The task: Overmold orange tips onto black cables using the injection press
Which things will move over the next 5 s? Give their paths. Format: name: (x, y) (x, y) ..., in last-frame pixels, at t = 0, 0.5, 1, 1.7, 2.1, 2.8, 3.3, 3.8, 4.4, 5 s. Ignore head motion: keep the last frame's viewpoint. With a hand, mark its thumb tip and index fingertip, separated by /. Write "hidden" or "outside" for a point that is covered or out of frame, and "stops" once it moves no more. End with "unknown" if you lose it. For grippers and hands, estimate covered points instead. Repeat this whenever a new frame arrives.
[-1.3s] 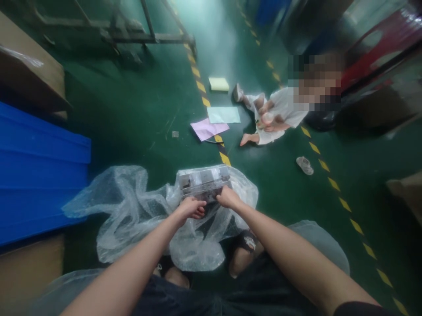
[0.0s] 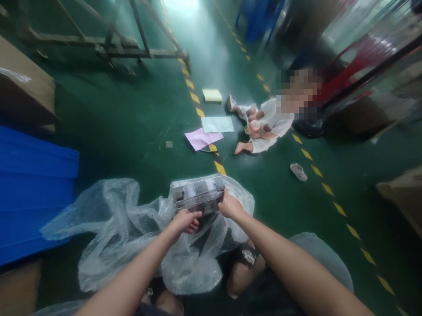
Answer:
right hand: (223, 203)/(225, 192) (224, 206)/(226, 190) (216, 209)/(223, 189) (211, 219)/(214, 194) (211, 219)/(214, 194) (211, 220)/(214, 195) (211, 229)/(210, 206) (211, 226)/(212, 204) (209, 224)/(212, 204) (208, 223)/(211, 203)

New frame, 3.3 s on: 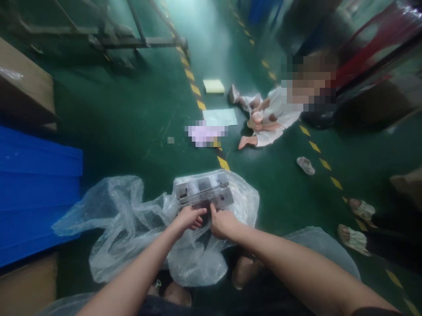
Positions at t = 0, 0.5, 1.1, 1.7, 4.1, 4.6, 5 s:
steel mold block: (204, 192) (204, 191) (202, 191) (203, 190) (179, 217) hidden hidden
pink paper slip: (206, 134) (206, 134) (206, 134) (206, 134) (223, 226) (183, 245) (175, 239)
right hand: (215, 226)/(214, 203) (215, 223)/(216, 200) (213, 221)/(215, 200) (212, 220)/(215, 199) (226, 178)/(220, 173) (212, 229)/(197, 213) (224, 186)/(218, 186)

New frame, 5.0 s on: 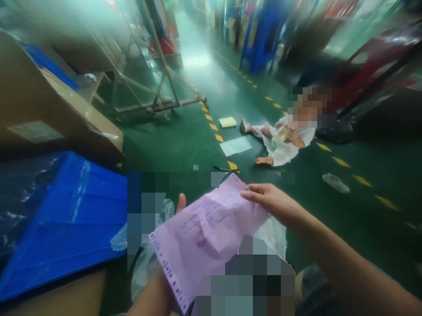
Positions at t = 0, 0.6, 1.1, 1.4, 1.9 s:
pink paper slip: (208, 235) (224, 198) stops
left hand: (185, 200)/(216, 207) (200, 202)/(200, 198) stops
right hand: (241, 191)/(237, 195) (255, 178)/(253, 180) stops

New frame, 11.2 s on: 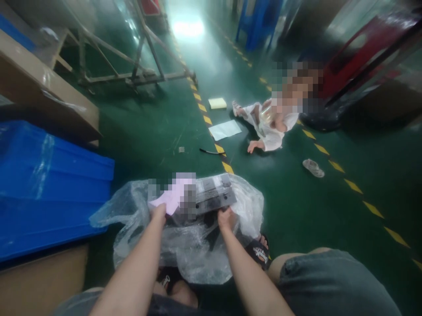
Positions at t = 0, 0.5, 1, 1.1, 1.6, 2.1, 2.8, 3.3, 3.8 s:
steel mold block: (210, 195) (210, 195) (210, 195) (210, 195) (206, 194) (208, 195) (206, 194) (206, 195) (201, 201)
pink paper slip: (173, 195) (170, 191) (157, 185) (156, 182) (174, 179) (174, 185) (174, 180) (167, 163) (194, 167)
left hand: (166, 202)/(164, 204) (163, 197)/(159, 200) (154, 186)/(154, 190) (155, 184)/(155, 189) (178, 184)/(179, 188) (178, 186)/(182, 192) (179, 185)/(182, 189) (166, 161)/(168, 161) (186, 166)/(191, 162)
right hand: (222, 209)/(227, 208) (222, 208)/(226, 210) (215, 220)/(222, 215) (206, 229)/(211, 224) (223, 170)/(226, 177) (224, 175)/(226, 182) (224, 174)/(225, 180) (222, 170)/(226, 170) unknown

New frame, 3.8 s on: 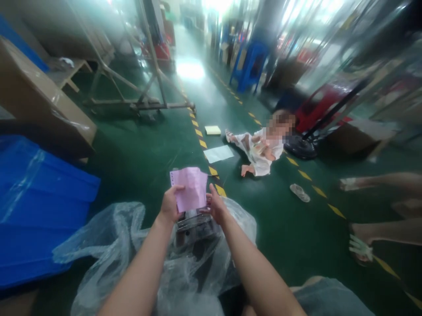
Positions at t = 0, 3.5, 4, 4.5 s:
pink paper slip: (189, 189) (200, 182) stops
left hand: (184, 187)/(188, 183) (180, 206)/(180, 215) stops

